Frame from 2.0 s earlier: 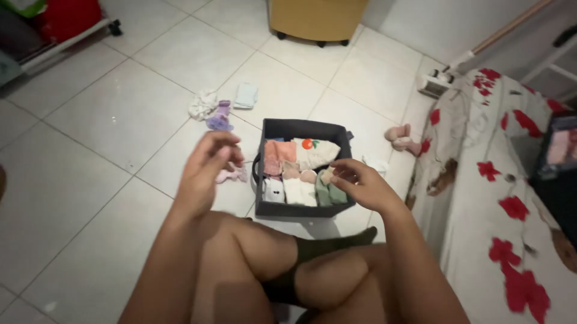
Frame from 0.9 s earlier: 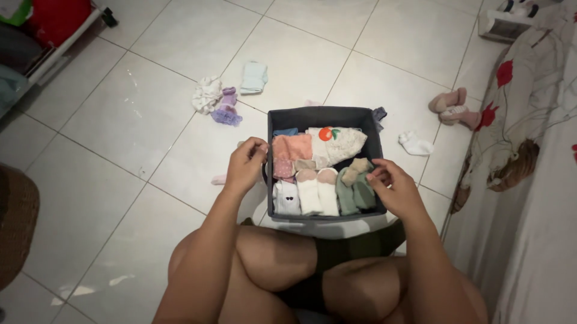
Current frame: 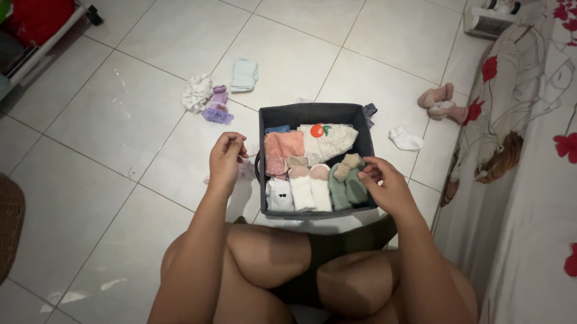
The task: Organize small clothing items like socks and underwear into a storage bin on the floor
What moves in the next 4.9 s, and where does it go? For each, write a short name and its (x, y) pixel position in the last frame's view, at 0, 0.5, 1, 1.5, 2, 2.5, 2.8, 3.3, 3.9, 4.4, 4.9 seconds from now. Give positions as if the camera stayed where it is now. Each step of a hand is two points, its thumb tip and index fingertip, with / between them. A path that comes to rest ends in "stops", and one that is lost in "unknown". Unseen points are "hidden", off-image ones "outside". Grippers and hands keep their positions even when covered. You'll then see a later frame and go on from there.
purple lace-trimmed socks: (217, 104) (217, 104) (217, 104) (217, 104) (217, 104) (217, 104) (214, 100) (223, 100) (305, 148) (339, 161) (332, 161)
left hand: (239, 140)/(244, 139) (237, 140)/(242, 139) (187, 127)/(194, 126) (205, 136)/(209, 133) (205, 139)/(209, 137) (222, 114)/(222, 109) (227, 119)/(220, 105) (215, 108)/(207, 105) (283, 144)/(271, 143) (324, 173)/(303, 142) (322, 168)/(314, 153)
right hand: (360, 176)/(366, 161) (359, 176)/(365, 162) (362, 174)/(365, 163) (324, 168)/(321, 164) (229, 140)/(225, 131) (237, 137)/(239, 128) (235, 134)/(237, 128) (234, 135)/(235, 127) (322, 193)/(328, 157) (349, 162)/(356, 156) (351, 169)/(359, 150)

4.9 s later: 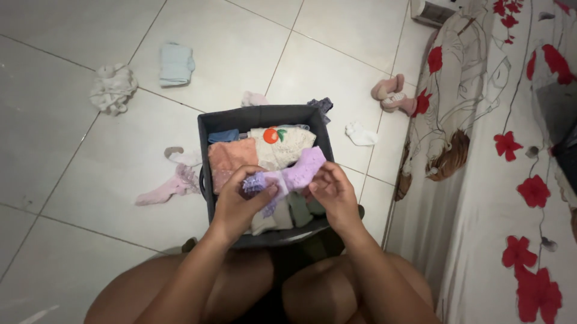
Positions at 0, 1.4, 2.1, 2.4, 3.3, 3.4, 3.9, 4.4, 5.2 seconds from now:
purple lace-trimmed socks: (287, 180) (284, 179) (238, 149) (250, 155) (295, 168) (291, 168) (313, 170) (304, 173) (289, 163)
left hand: (276, 192)/(266, 173) (273, 186)/(263, 168) (228, 159)/(209, 151) (228, 160)/(219, 146) (274, 185)/(274, 173) (272, 183)/(271, 178) (275, 184)/(274, 170) (273, 183)/(272, 164) (264, 178)/(263, 169)
right hand: (308, 187)/(316, 163) (304, 185)/(312, 171) (317, 176)/(327, 159) (314, 177)/(325, 158) (317, 172)/(319, 167) (305, 176)/(313, 167) (305, 177)/(318, 159) (306, 180)/(309, 159) (319, 169)/(323, 150)

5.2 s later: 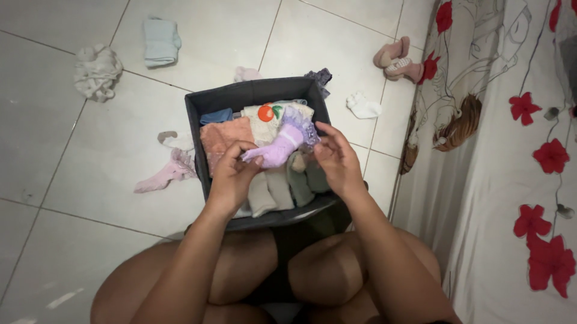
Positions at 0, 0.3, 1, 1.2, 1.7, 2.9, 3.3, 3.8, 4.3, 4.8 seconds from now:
purple lace-trimmed socks: (285, 142) (291, 148) (299, 135) stops
left hand: (260, 159)/(258, 150) (272, 168)/(271, 159) (269, 165)/(258, 140) (268, 165)/(259, 144) (271, 167)/(269, 151) (270, 167)/(271, 153) (261, 158)/(264, 150) (223, 141)/(215, 140) (227, 143)/(220, 141) (232, 144)/(225, 142)
right hand: (317, 146)/(321, 125) (307, 155)/(319, 126) (311, 141)/(324, 132) (313, 140)/(320, 133) (311, 144)/(315, 121) (288, 162)/(294, 141) (312, 145)/(335, 112) (310, 142)/(307, 148) (313, 142)/(307, 151) (308, 143)/(307, 156)

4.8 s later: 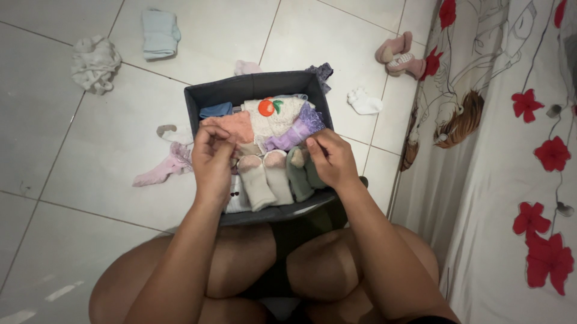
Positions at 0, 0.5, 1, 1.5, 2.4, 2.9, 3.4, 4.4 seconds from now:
left hand: (233, 137)/(226, 135) (237, 141)/(231, 136) (255, 190)/(257, 164) (253, 200)/(263, 176) (270, 164)/(276, 148) (216, 136)/(256, 134) (216, 136)/(248, 136) (210, 152)/(251, 148)
right hand: (310, 137)/(308, 150) (307, 140)/(305, 145) (304, 146)/(303, 138) (303, 146)/(301, 139) (322, 140)/(324, 128) (312, 147)/(310, 143) (310, 145)/(309, 141) (388, 230)/(382, 226)

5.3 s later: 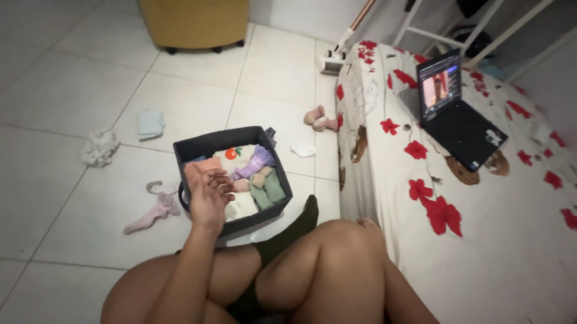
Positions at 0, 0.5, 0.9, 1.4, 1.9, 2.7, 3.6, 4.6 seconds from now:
left hand: (195, 173)/(221, 171) (209, 175)/(233, 175) (209, 176)/(232, 178) (220, 166)/(241, 167) (221, 168)/(241, 171) stops
right hand: (357, 224)/(357, 219) (363, 176)/(355, 176) (299, 153)/(287, 158) (280, 152)/(271, 160) (278, 155)/(271, 162) stops

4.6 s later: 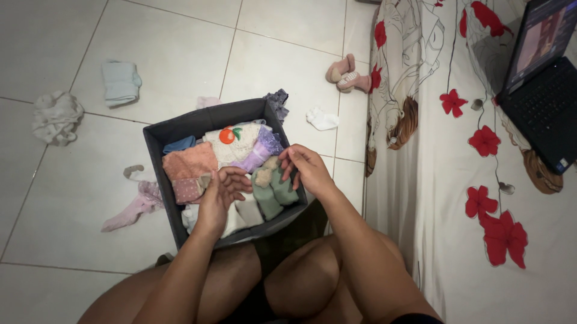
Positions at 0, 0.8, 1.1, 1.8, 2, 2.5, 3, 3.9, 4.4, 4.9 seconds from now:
pink baby bootie sock: (354, 82) (354, 82) (354, 82) (354, 82) (354, 82) (354, 82) (354, 82) (352, 77) (304, 102) (248, 202)
pink baby bootie sock: (340, 68) (340, 68) (340, 68) (340, 68) (340, 68) (340, 68) (340, 68) (334, 66) (313, 103) (273, 203)
left hand: (211, 170)/(244, 171) (212, 171)/(244, 173) (212, 171)/(244, 172) (212, 170)/(244, 172) (212, 171)/(244, 172) (250, 189)/(253, 183) (240, 182)/(243, 173) (233, 174)/(238, 169) (238, 173)/(240, 164) (248, 201)/(248, 181)
right hand: (290, 149)/(280, 156) (290, 150)/(280, 157) (291, 151)/(280, 157) (290, 149)/(280, 157) (290, 149)/(280, 157) (286, 163)/(280, 159) (337, 119)/(334, 116) (323, 87)/(330, 74) (312, 109)/(319, 94) (273, 183)/(264, 177)

